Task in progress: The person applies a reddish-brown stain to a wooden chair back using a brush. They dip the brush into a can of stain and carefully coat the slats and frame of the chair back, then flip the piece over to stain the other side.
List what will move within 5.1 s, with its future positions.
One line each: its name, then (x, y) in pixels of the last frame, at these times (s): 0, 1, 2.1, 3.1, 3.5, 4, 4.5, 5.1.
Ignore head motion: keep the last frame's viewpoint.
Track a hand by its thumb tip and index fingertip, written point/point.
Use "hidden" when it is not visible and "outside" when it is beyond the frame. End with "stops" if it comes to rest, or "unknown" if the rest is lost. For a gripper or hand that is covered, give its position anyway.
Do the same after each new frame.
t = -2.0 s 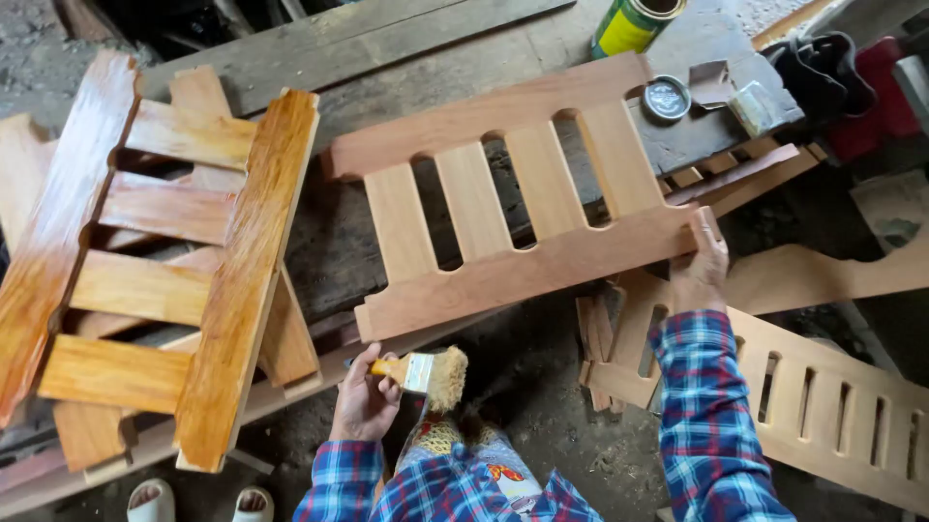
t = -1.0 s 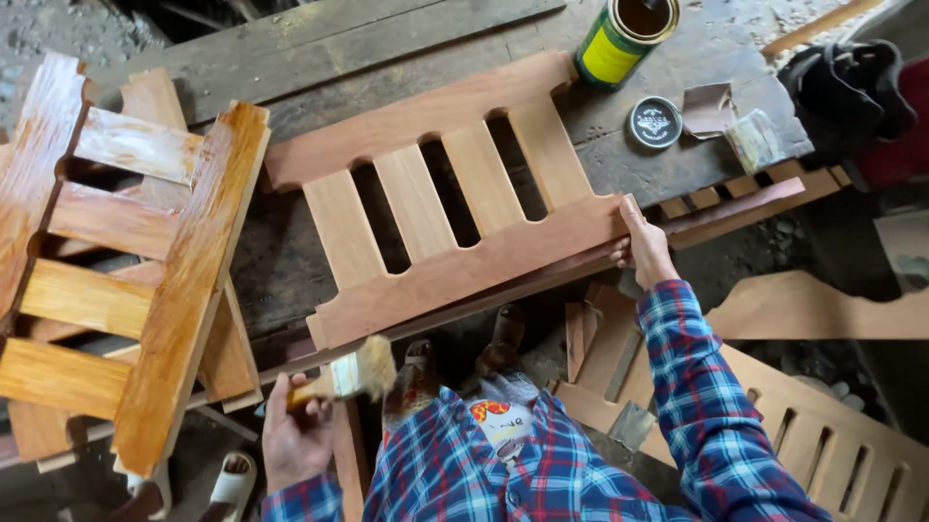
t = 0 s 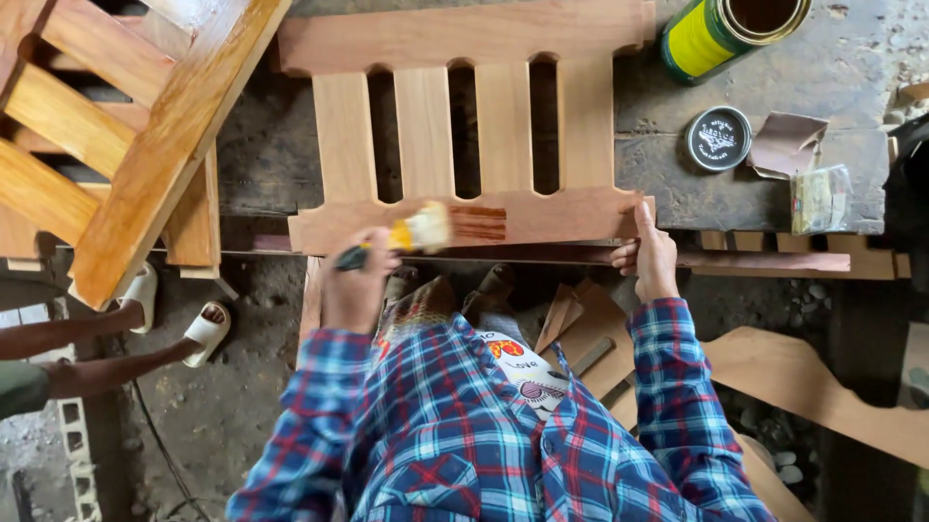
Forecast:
yellow-handled paintbrush: (401, 236) (279, 249) (455, 255) (355, 269) (459, 271) (282, 264) (464, 237) (556, 226)
left hand: (389, 236)/(388, 233) (270, 247)/(275, 256) (486, 275)/(478, 282) (363, 283)/(360, 279) (466, 282)/(460, 282) (286, 263)/(290, 268) (469, 224)/(461, 218) (553, 224)/(551, 225)
right hand: (643, 203)/(624, 239) (648, 205)/(629, 236) (649, 201)/(634, 236) (646, 206)/(634, 235) (649, 204)/(629, 233) (650, 202)/(626, 231) (652, 204)/(633, 235) (654, 240)/(647, 252)

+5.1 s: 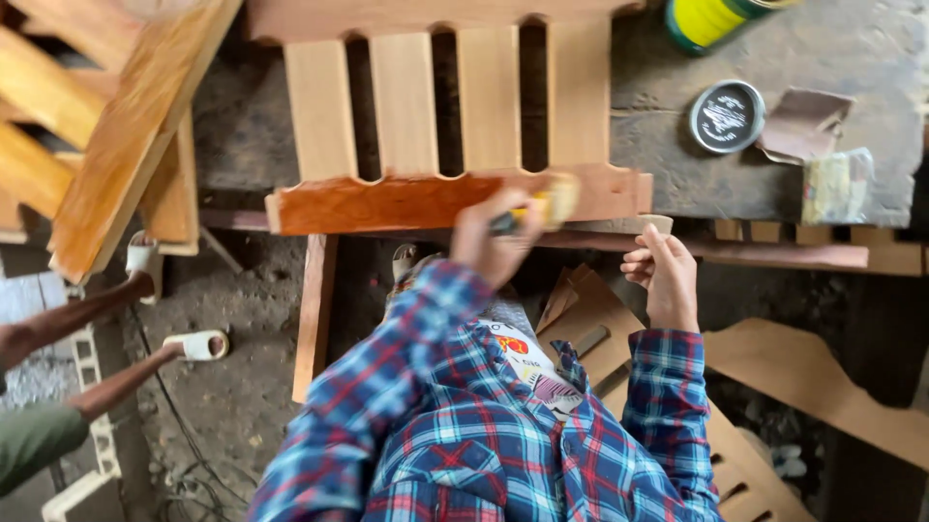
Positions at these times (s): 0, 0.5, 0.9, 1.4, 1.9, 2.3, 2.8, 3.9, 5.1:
yellow-handled paintbrush: (537, 209) (432, 209) (594, 216) (401, 225) (599, 199) (444, 203) (520, 179) (467, 220) (596, 237)
left hand: (534, 207)/(531, 209) (431, 207)/(431, 218) (589, 209)/(585, 209) (397, 216)/(396, 224) (606, 195)/(606, 201) (439, 190)/(437, 192) (514, 164)/(508, 172) (460, 221)/(459, 225) (600, 232)/(592, 237)
right hand: (651, 227)/(643, 240) (656, 243)/(652, 241) (655, 242)/(653, 237) (661, 240)/(656, 234) (654, 242)/(649, 235) (653, 253)/(649, 246) (645, 270)/(643, 265) (644, 272)/(643, 266) (628, 258)/(626, 250)

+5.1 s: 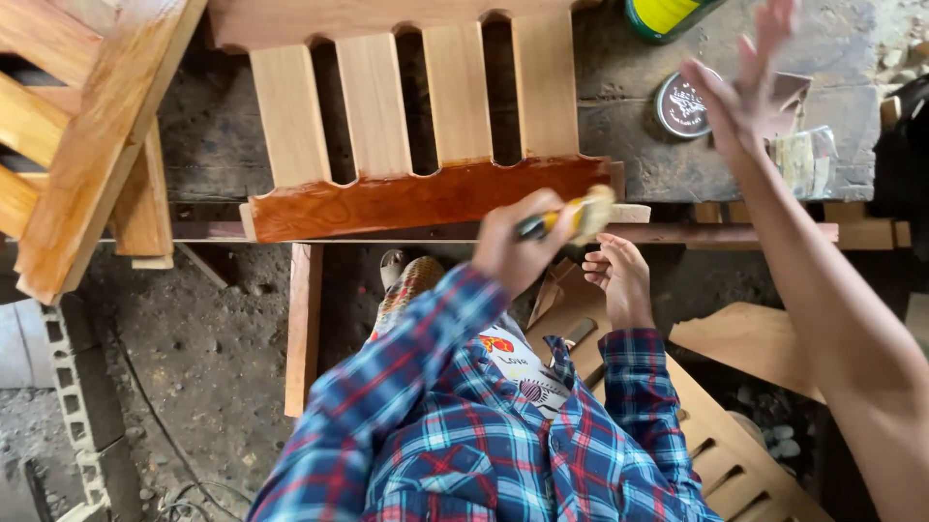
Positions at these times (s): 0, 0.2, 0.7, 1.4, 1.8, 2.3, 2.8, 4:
yellow-handled paintbrush: (566, 219) (554, 212) (186, 263) (379, 210) (217, 219) (322, 245) (238, 243) (538, 174)
left hand: (570, 214)/(562, 220) (553, 199)/(549, 207) (177, 252)/(178, 267) (336, 202)/(358, 186) (223, 217)/(218, 219) (342, 258)/(332, 255) (238, 247)/(245, 267) (537, 156)/(530, 159)
right hand: (605, 243)/(603, 236) (605, 251)/(604, 245) (583, 234)/(581, 227) (578, 239)/(578, 232) (570, 229)/(571, 223) (560, 223)/(562, 217) (602, 216)/(611, 205) (637, 244)/(638, 233)

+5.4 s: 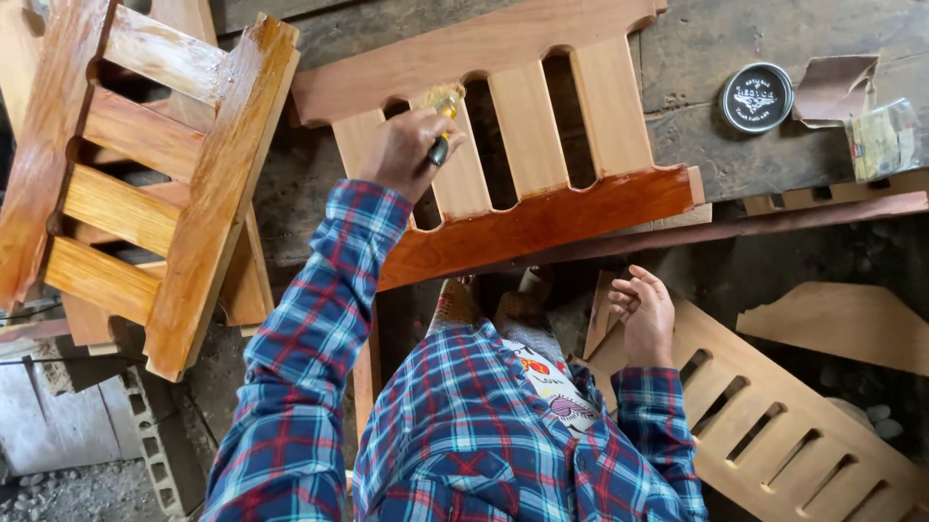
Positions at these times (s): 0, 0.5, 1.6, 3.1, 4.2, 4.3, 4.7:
yellow-handled paintbrush: (443, 119) (430, 160) (451, 218) (440, 222) (432, 82) (431, 73) (456, 229)
left hand: (462, 142)/(456, 142) (450, 174)/(445, 170) (449, 237)/(449, 237) (450, 240)/(453, 230) (445, 79)/(433, 85) (453, 85)/(433, 93) (473, 245)/(461, 244)
right hand: (635, 280)/(633, 269) (631, 284)/(630, 274) (619, 272)/(617, 263) (610, 266)/(607, 256) (618, 277)/(615, 269) stops

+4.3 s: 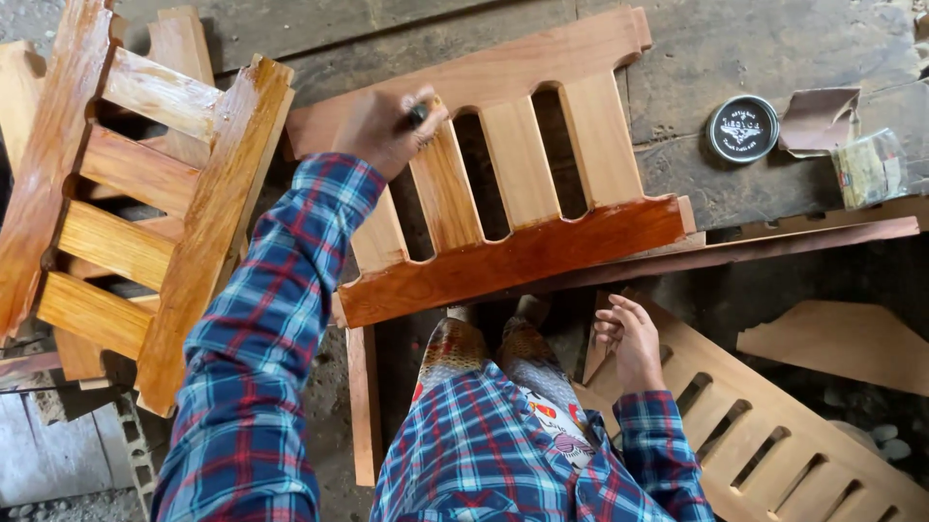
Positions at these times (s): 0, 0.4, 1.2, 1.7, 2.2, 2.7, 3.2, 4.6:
yellow-handled paintbrush: (422, 113) (449, 265) (431, 248) (415, 176) (427, 240) (448, 179) (438, 128) (386, 155)
left hand: (444, 124)/(425, 132) (465, 281)/(453, 281) (444, 256)/(442, 249) (434, 197)/(421, 202) (447, 253)/(438, 255) (464, 201)/(458, 196) (461, 133)/(442, 144) (400, 173)/(399, 168)
right hand: (615, 307)/(612, 298) (615, 308)/(613, 299) (608, 307)/(605, 298) (605, 309)/(603, 301) (606, 302)/(603, 293) (610, 309)/(607, 301) (604, 305)/(602, 294) (597, 314)/(596, 304)

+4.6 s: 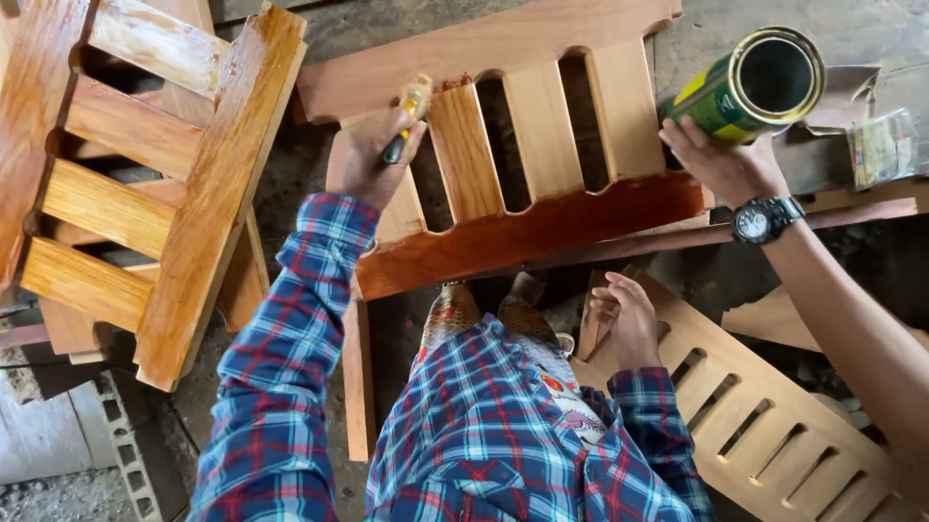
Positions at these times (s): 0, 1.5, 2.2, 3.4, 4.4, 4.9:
yellow-handled paintbrush: (408, 116) (398, 263) (423, 178) (725, 78) (788, 73) (830, 83)
green and yellow stain can: (743, 88) (743, 88) (754, 66) (790, 72) (766, 69) (763, 74)
left hand: (421, 135)/(421, 130) (406, 281)/(402, 284) (381, 169)/(394, 174) (754, 76)/(731, 72) (794, 86)/(794, 75) (843, 104)/(845, 93)
right hand: (612, 286)/(610, 276) (591, 282)/(593, 273) (665, 126)/(804, 81) (688, 123)/(798, 58) (694, 123)/(788, 59) (713, 117)/(793, 65)

